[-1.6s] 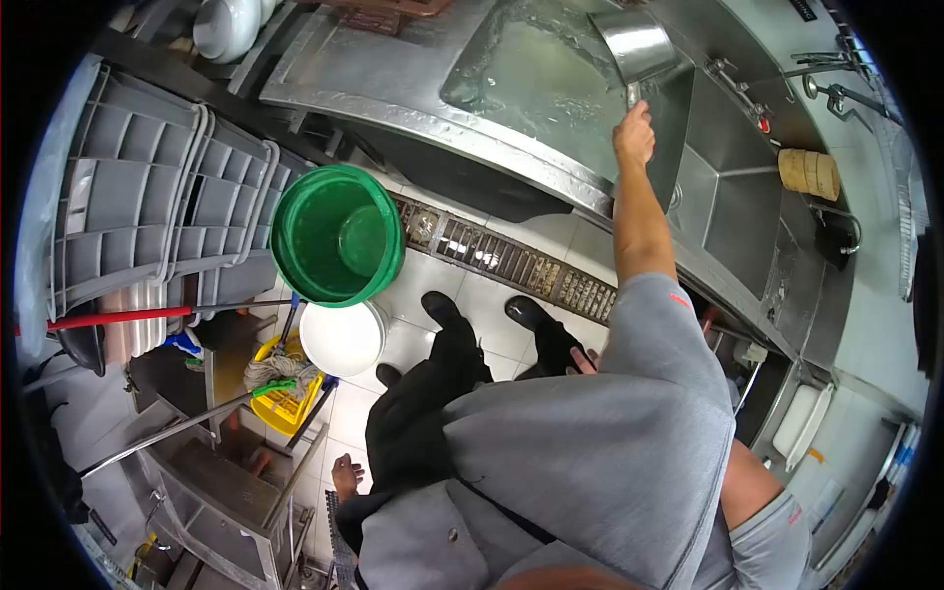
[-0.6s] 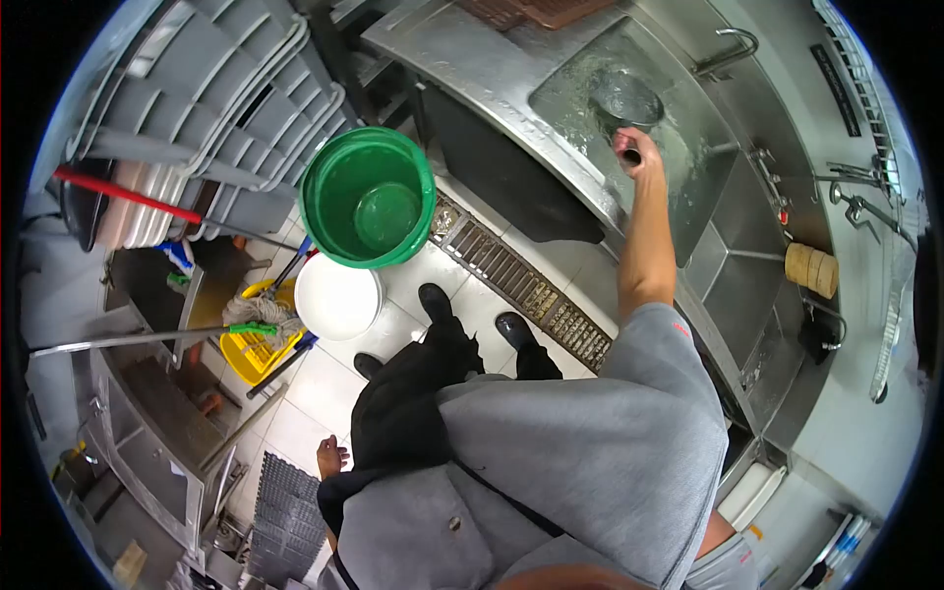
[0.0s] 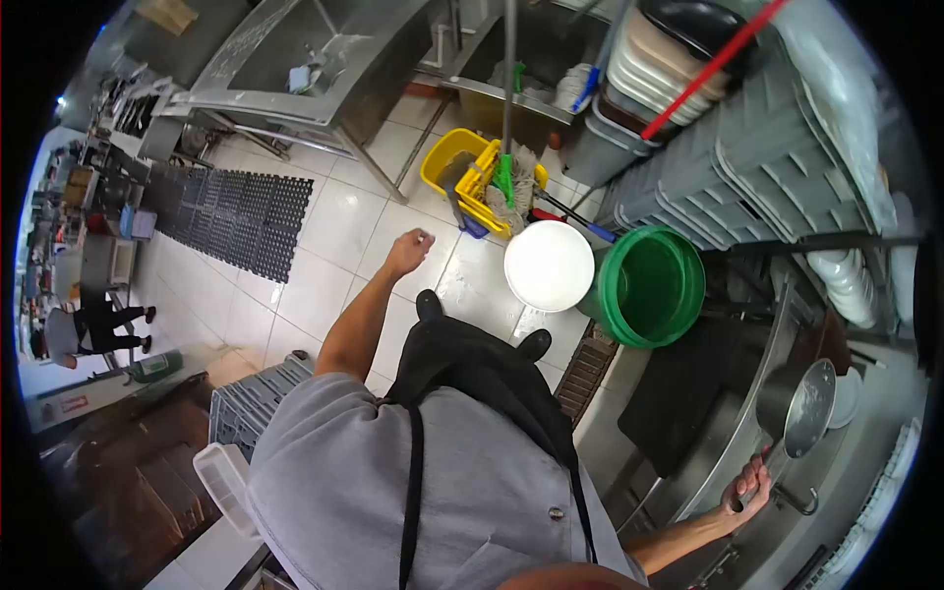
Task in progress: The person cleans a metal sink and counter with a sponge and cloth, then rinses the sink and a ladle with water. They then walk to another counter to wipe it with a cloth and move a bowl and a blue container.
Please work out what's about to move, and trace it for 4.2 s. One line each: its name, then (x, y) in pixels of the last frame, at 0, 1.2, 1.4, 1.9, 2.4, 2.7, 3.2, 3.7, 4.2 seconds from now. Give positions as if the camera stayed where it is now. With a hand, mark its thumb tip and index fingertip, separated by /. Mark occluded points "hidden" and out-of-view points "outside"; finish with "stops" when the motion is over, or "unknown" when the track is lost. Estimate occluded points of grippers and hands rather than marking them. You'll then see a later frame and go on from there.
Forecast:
long-handled metal ladle pot: (797, 409) (430, 23) (442, 11) (355, 45) (237, 103) (213, 100) (212, 65) (195, 73) (188, 72)
left hand: (431, 234)/(427, 237) (346, 106)/(347, 82) (347, 104)/(347, 83) (346, 103)/(338, 92) (301, 107)/(284, 115) (287, 107)/(288, 112) (247, 88)/(227, 90) (222, 96)/(211, 88) (214, 89)/(209, 81)
right hand: (764, 464)/(765, 444) (424, 49)/(426, 50) (444, 35)/(445, 37) (377, 59)/(383, 63) (245, 108)/(254, 110) (223, 104)/(228, 106) (217, 77)/(227, 72) (193, 85)/(205, 78) (179, 88)/(194, 78)

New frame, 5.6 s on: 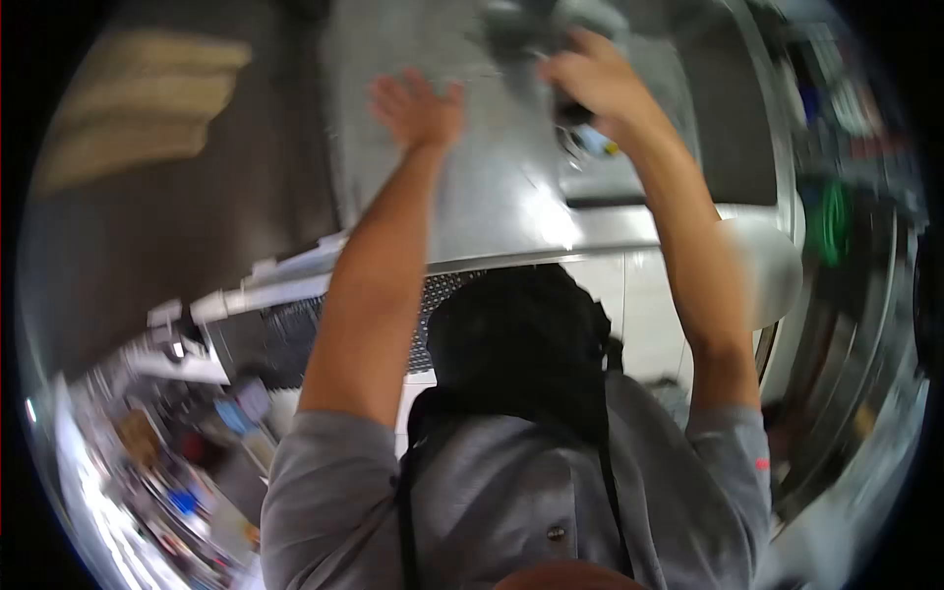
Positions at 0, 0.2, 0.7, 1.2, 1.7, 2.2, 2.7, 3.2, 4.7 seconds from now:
long-handled metal ladle pot: (534, 37) (535, 14) outside outside outside outside (575, 11) (828, 273) hidden
left hand: (456, 81)/(405, 66) (463, 59)/(410, 44) (456, 49)/(405, 38) (428, 56)/(400, 49) (435, 186)/(396, 160) (432, 186)/(394, 160) (428, 123)/(372, 110) (644, 41)/(621, 13) unknown
right hand: (544, 66)/(556, 42) (538, 45)/(541, 49) outside (395, 13)/outside (410, 14)/(414, 9) outside (639, 99)/(629, 70) (792, 378)/(802, 337) unknown

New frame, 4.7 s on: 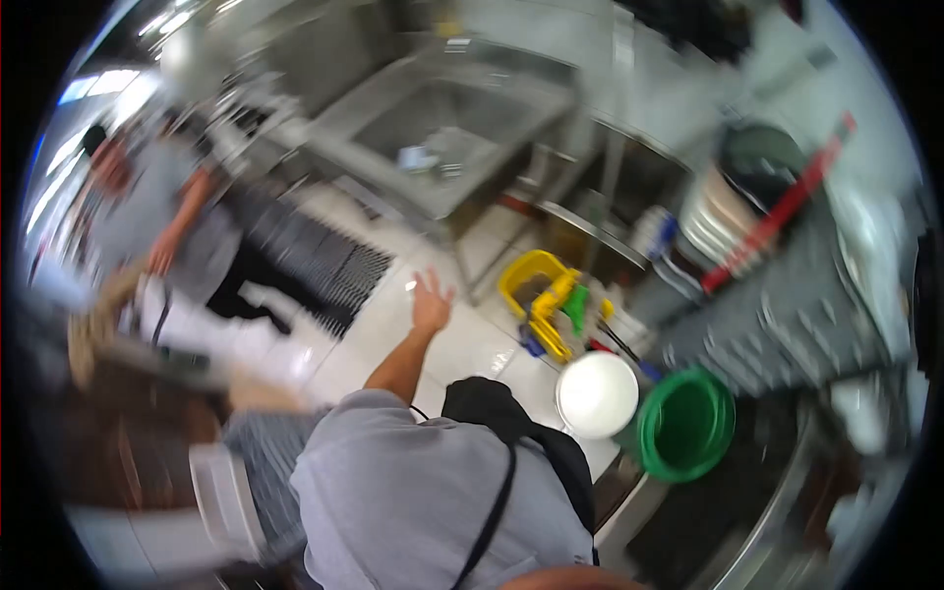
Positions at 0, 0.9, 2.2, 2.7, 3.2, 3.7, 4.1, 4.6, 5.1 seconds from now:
long-handled metal ladle pot: hidden hidden (556, 171) (524, 186) (518, 185) (541, 206) (547, 220) (558, 197) (534, 161)

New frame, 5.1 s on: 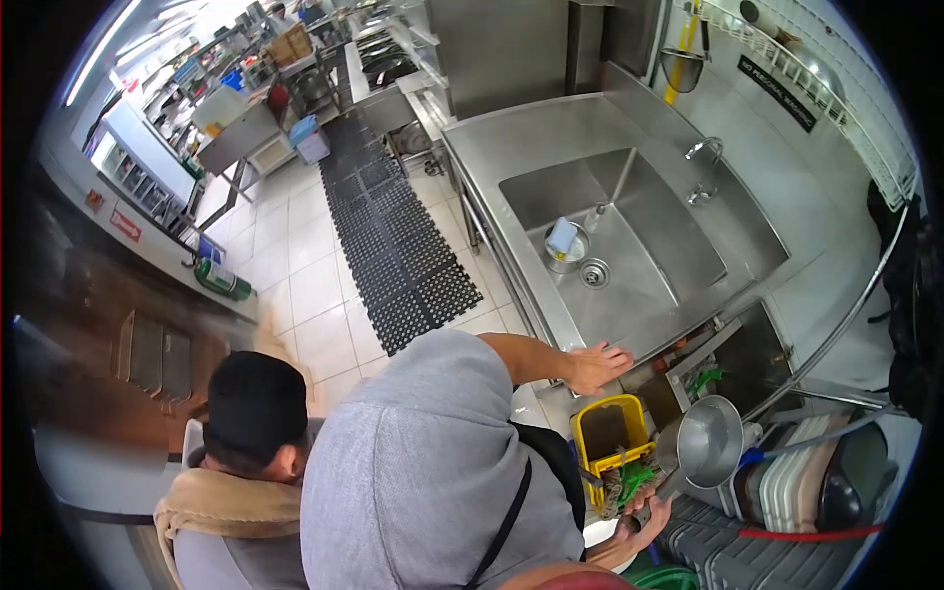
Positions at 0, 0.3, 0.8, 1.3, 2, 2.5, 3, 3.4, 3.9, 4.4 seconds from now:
long-handled metal ladle pot: (710, 442) (709, 430) (709, 422) (709, 419) (657, 392) (598, 415) (463, 374) (467, 355) (450, 294) (425, 294)
left hand: (599, 388)/(631, 359) (599, 388)/(632, 358) (601, 388)/(628, 360) (336, 51)/(296, 46) (507, 211)/(505, 167) (323, 17)/(328, 16) (430, 105)/(440, 93) (470, 279)/(480, 280) (481, 201)/(494, 191) (487, 204)/(500, 190)
right hand: (656, 494)/(667, 476) (661, 487)/(671, 467) (663, 486)/(673, 463) (661, 483)/(672, 461) (595, 456)/(616, 437) (514, 473)/(513, 459) (380, 382)/(409, 385) (427, 353)/(446, 372) (403, 304)/(414, 307) (391, 296)/(396, 303)

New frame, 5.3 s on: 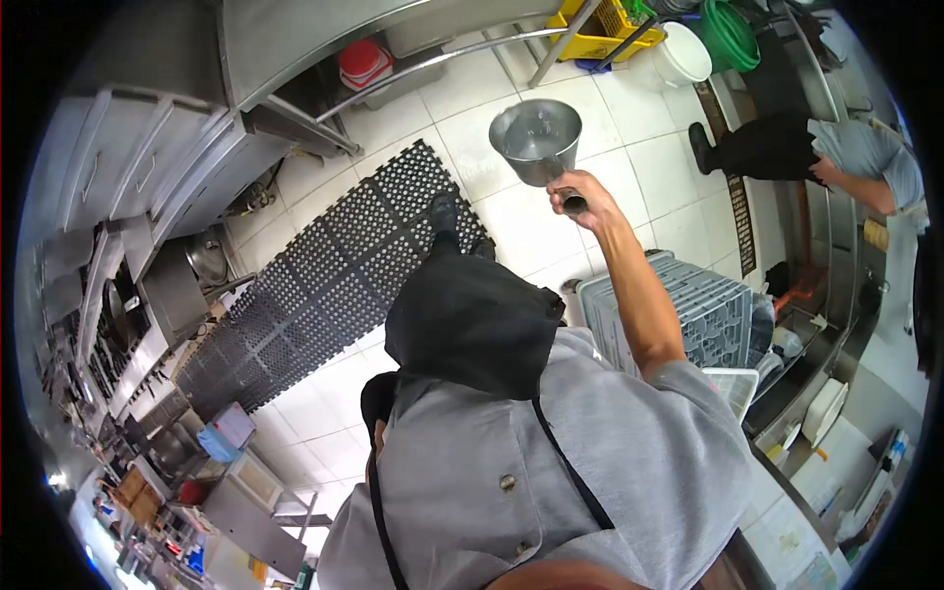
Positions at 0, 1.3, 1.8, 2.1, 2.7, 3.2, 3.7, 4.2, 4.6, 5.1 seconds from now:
long-handled metal ladle pot: (535, 140) outside (253, 2) outside outside outside outside outside outside outside
left hand: (395, 364)/(395, 367) (371, 52)/(363, 37) (286, 53)/(276, 35) (283, 46)/(269, 35) (286, 48)/(268, 35) outside outside outside outside outside
right hand: (554, 175)/(557, 176) (453, 34)/(463, 29) (272, 35)/(305, 14) outside outside outside unknown

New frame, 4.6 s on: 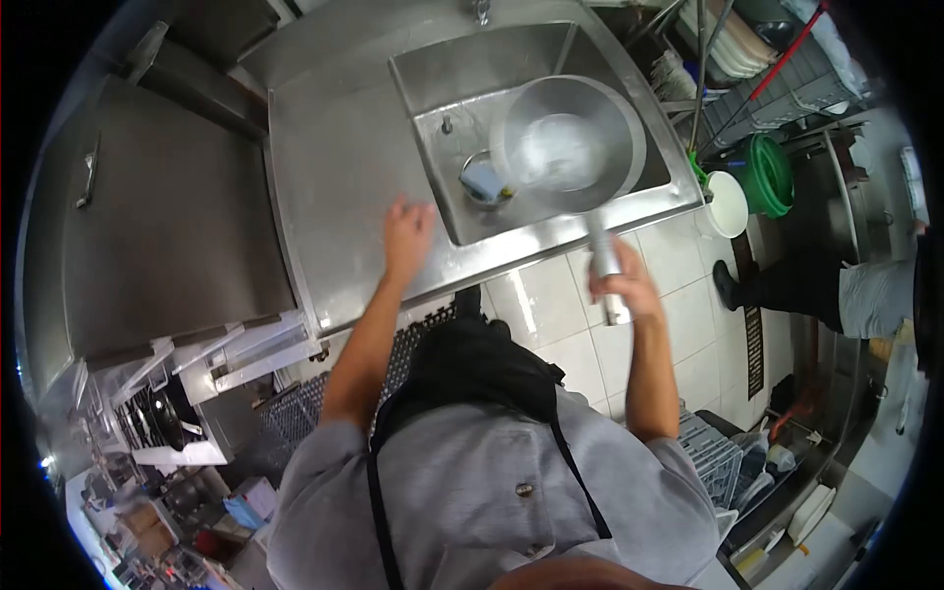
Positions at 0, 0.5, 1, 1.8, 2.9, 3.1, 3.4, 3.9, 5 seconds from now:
long-handled metal ladle pot: (569, 147) (306, 167) (333, 178) (342, 145) (356, 137) (349, 142) (358, 128) (505, 40) hidden
small metal bowl with blue sponge: (485, 180) (486, 173) (489, 160) (448, 115) stops
chrome faucet with handle: (481, 12) hidden hidden (486, 21) outside outside outside outside outside
left hand: (433, 206)/(419, 198) (367, 215)/(367, 213) (397, 223)/(396, 219) (407, 196)/(406, 188) (410, 189)/(411, 185) (408, 195)/(408, 191) (412, 189)/(406, 182) (516, 117)/(507, 96) unknown
right hand: (600, 282)/(587, 236) (487, 175)/(485, 177) (510, 151)/(512, 144) (503, 29)/(506, 16) (485, 50)/(485, 48) (502, 23)/(496, 16) outside (515, 141)/(507, 125) unknown

